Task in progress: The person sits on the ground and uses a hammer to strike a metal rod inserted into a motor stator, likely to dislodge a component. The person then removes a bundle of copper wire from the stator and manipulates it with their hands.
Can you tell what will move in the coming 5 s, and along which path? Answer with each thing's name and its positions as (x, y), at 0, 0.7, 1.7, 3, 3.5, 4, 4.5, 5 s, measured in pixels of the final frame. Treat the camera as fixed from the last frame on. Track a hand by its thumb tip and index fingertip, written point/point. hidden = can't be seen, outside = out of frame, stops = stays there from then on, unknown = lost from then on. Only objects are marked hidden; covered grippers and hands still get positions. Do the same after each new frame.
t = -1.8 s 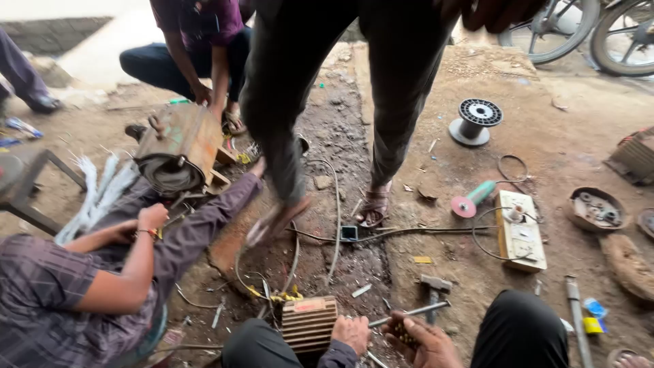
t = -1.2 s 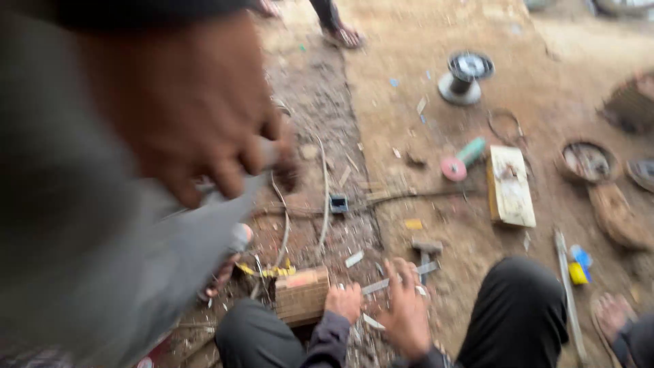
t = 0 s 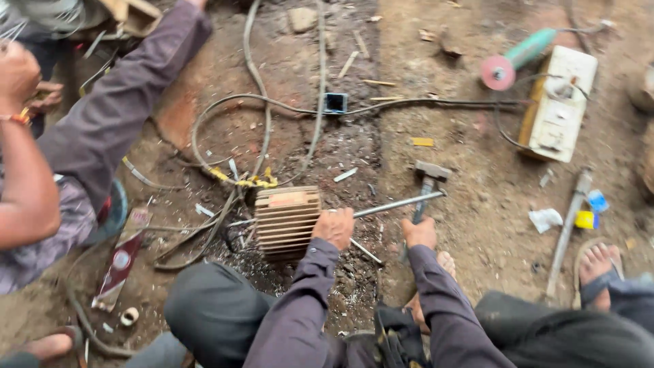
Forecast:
steel-handled hammer: (425, 194) (420, 225) (466, 263) (447, 277) (439, 282) (431, 288) (528, 326) (549, 316)
long metal rod: (380, 209) (371, 216) (374, 213) (378, 254) (367, 259) (371, 251) (379, 254) (380, 254)
left hand: (351, 222)/(345, 222) (344, 226)/(343, 227) (345, 217)/(339, 223) (339, 255)/(337, 259) (333, 255)/(325, 262) (337, 248)/(331, 255) (343, 253)/(339, 251) (345, 256)/(339, 256)
right hand: (405, 220)/(421, 222) (414, 222)/(404, 221) (461, 276)/(465, 282) (440, 287)/(454, 306) unknown

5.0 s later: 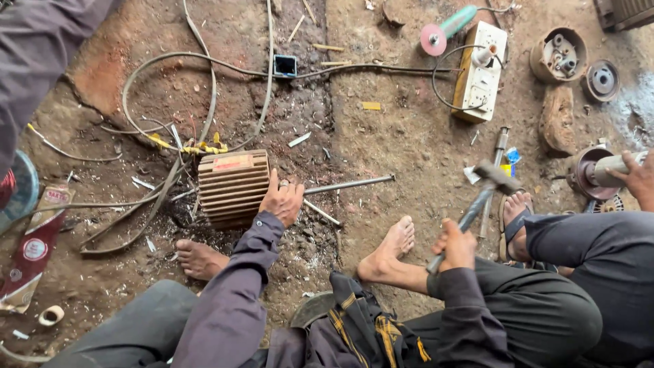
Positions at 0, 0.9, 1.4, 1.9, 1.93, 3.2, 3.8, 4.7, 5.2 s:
steel-handled hammer: (477, 208) (459, 214) (442, 212) (425, 227) (433, 226) (465, 218) (482, 228) (443, 230) (417, 236)
long metal rod: (332, 187) (332, 188) (331, 189) (333, 197) (334, 197) (329, 204) (330, 200) (325, 206) (334, 212)
left hand: (298, 192)/(292, 194) (299, 189)/(292, 193) (299, 191)/(292, 197) (299, 193)/(290, 202) (299, 193)/(290, 201) (299, 205)/(290, 211) (298, 202)/(291, 212) (293, 203)/(287, 212) (302, 209)/(290, 219)
right hand: (442, 225)/(443, 234) (438, 237)/(442, 247) (426, 240)/(431, 248) (414, 251)/(415, 256) (419, 251)/(419, 256) (436, 240)/(438, 241) (445, 246)/(444, 250) (432, 258)/(423, 259) (409, 264)/(405, 269)

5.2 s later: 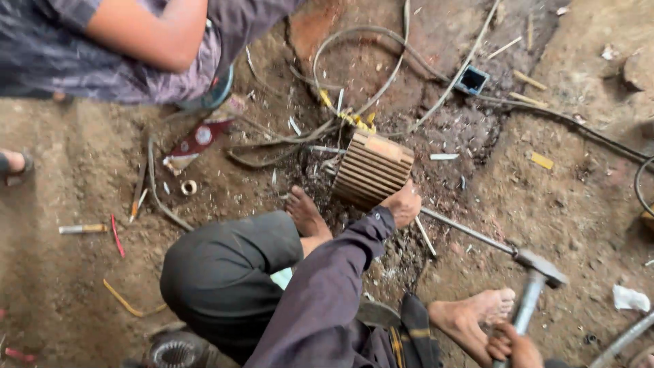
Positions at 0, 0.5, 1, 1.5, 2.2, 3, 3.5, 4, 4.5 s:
steel-handled hammer: (529, 298) (515, 300) (529, 301) (504, 295) (545, 313) (570, 331) (585, 346) (609, 353) (610, 354)
long metal rod: (452, 224) (445, 218) (448, 217) (440, 211) (449, 216) (445, 221) (445, 220) (442, 217) (441, 217)
right hand: (502, 318)/(495, 320) (493, 331)/(494, 335) (499, 333)/(498, 332) (481, 327)/(485, 331) (511, 335)/(510, 336) (523, 338)/(521, 340) (518, 338)/(516, 339) (533, 335)/(532, 337) (545, 338)/(542, 340)

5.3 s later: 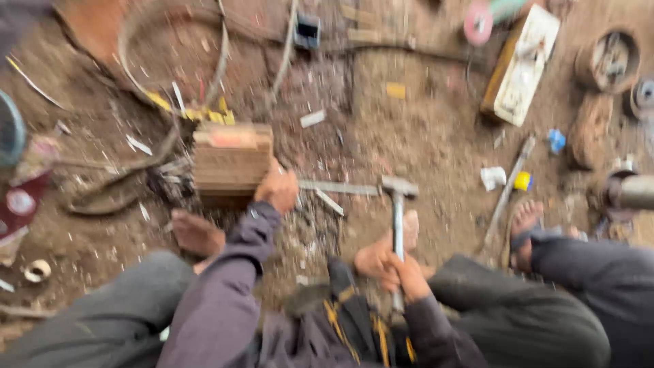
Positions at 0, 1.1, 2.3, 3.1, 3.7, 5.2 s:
steel-handled hammer: (398, 223) (397, 223) (413, 232) (445, 239) (447, 243) (407, 232)
long metal rod: (322, 186) (326, 189) (338, 193) (313, 190) stops
left hand: (296, 176)/(288, 185) (296, 181)/(285, 192) (270, 189)/(264, 190) (289, 178)/(279, 193) (290, 178)/(278, 191) (284, 180)/(280, 187)
right hand: (391, 261)/(392, 266) (391, 262)/(396, 265) (404, 267)/(405, 268) (408, 255)/(409, 258) (407, 259)/(406, 263) (394, 259)/(387, 259)

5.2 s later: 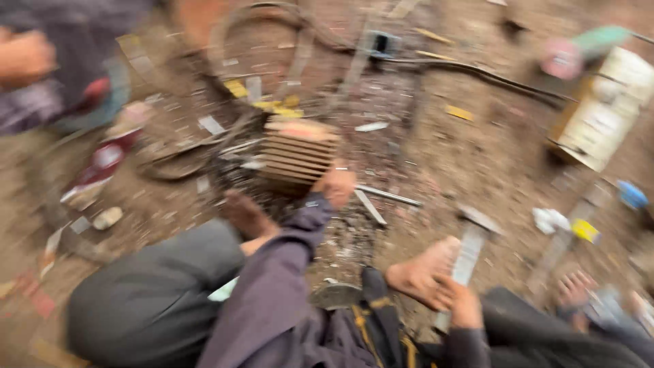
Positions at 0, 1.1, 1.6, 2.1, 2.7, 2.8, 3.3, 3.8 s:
steel-handled hammer: (467, 254) (452, 260) (458, 249) (437, 241) (458, 250) (498, 260) (488, 246) (434, 229)
long metal rod: (373, 191) (371, 192) (370, 189) (364, 180) (370, 179) (368, 179) (363, 180) hidden
left hand: (348, 180)/(343, 185) (355, 180)/(342, 185) (352, 175)/(341, 186) (356, 173)/(343, 184) (358, 171)/(344, 180) (358, 171)/(346, 181) (358, 174)/(344, 184) (331, 210)/(338, 184)
right hand: (448, 279)/(440, 278) (433, 285)/(433, 286) (437, 277)/(436, 280) (421, 273)/(422, 275) (435, 277)/(435, 279) (460, 276)/(459, 279) (448, 276)/(447, 278) (400, 265)/(398, 266)

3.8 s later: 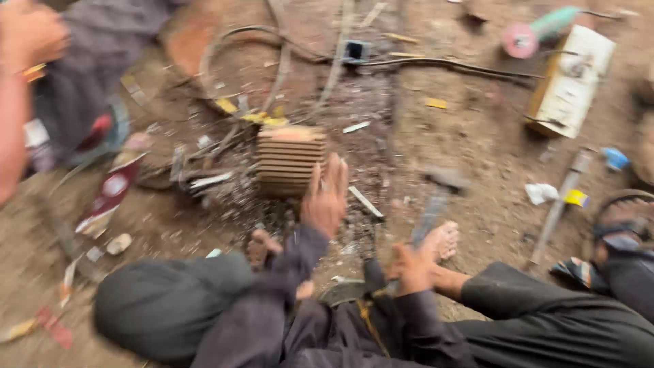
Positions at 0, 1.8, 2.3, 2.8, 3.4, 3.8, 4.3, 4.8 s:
steel-handled hammer: (431, 213) (495, 140) outside (648, 176) hidden hidden hidden hidden
long metal rod: hidden (317, 129) (317, 129) (317, 129) (317, 129) (317, 129) (286, 176) (393, 158)
bundle of burnt copper wire: (196, 178) (196, 178) (196, 178) (196, 178) (196, 178) (196, 178) (181, 198) (143, 192)
right hand: (403, 250)/(402, 252) (459, 145)/(452, 151) outside (464, 166)/(468, 160) (396, 180)/(397, 164) (345, 154)/(339, 126) (321, 161)/(324, 152) (390, 162)/(403, 161)

